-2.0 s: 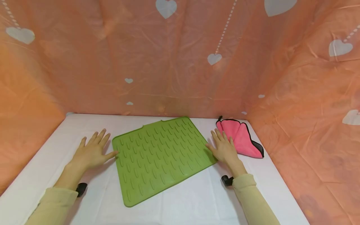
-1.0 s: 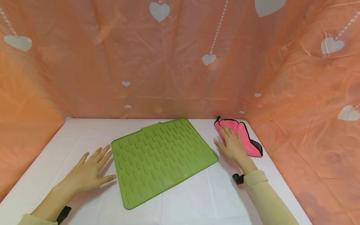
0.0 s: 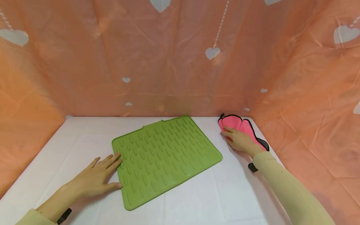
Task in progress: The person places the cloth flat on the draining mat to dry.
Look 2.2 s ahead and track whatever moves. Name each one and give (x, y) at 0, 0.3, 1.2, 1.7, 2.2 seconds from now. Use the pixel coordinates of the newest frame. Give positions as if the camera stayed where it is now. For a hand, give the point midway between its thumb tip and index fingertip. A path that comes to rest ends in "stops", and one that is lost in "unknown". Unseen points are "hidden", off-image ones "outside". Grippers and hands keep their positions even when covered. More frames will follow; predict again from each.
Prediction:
pink cloth with black trim: (242, 133) (242, 132) (241, 131) (236, 129) hidden
right hand: (221, 137) (223, 137) (227, 131) (231, 122) unknown

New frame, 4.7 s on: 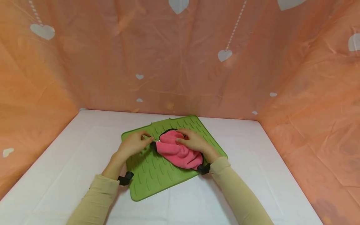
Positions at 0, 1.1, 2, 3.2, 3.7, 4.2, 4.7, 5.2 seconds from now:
pink cloth with black trim: (178, 150) (176, 148) (178, 144) (171, 141) stops
left hand: (150, 137) (154, 143) (147, 135) (135, 135) (136, 137) (140, 136) (164, 154) (170, 160)
right hand: (174, 135) (174, 137) (188, 123) (189, 125) (188, 126) (189, 131) (190, 147) (188, 151)

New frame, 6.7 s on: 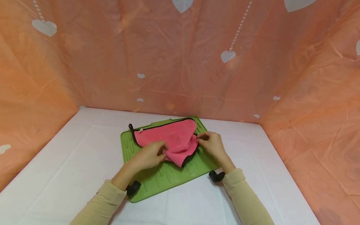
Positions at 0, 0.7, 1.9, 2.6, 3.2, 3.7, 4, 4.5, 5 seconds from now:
pink cloth with black trim: (172, 141) (175, 144) (176, 144) (176, 145) (174, 145) (174, 144) (174, 142) (180, 139) (179, 138)
left hand: (165, 154) (167, 154) (167, 155) (168, 158) (159, 156) (154, 155) (156, 150) (166, 134) (168, 136)
right hand: (195, 139) (206, 155) (206, 148) (201, 148) (172, 166) (170, 171) (173, 161) (187, 143) (186, 144)

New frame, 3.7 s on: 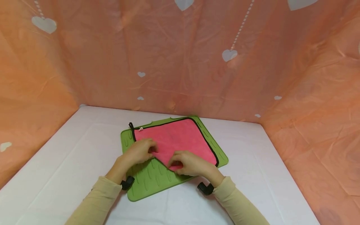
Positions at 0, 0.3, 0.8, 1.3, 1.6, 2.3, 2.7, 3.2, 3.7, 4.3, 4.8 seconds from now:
pink cloth with black trim: (174, 144) (174, 141) (180, 139) (179, 138) (179, 138) (179, 137) (178, 137) (174, 145) (173, 150) stops
left hand: (154, 154) (156, 149) (166, 133) (168, 135) (165, 137) (162, 141) (159, 138) (148, 150) (141, 161) (148, 176) (151, 187)
right hand: (170, 171) (173, 161) (187, 142) (186, 144) (180, 150) (181, 152) (180, 148) (165, 165) (163, 174) (203, 149) (206, 151)

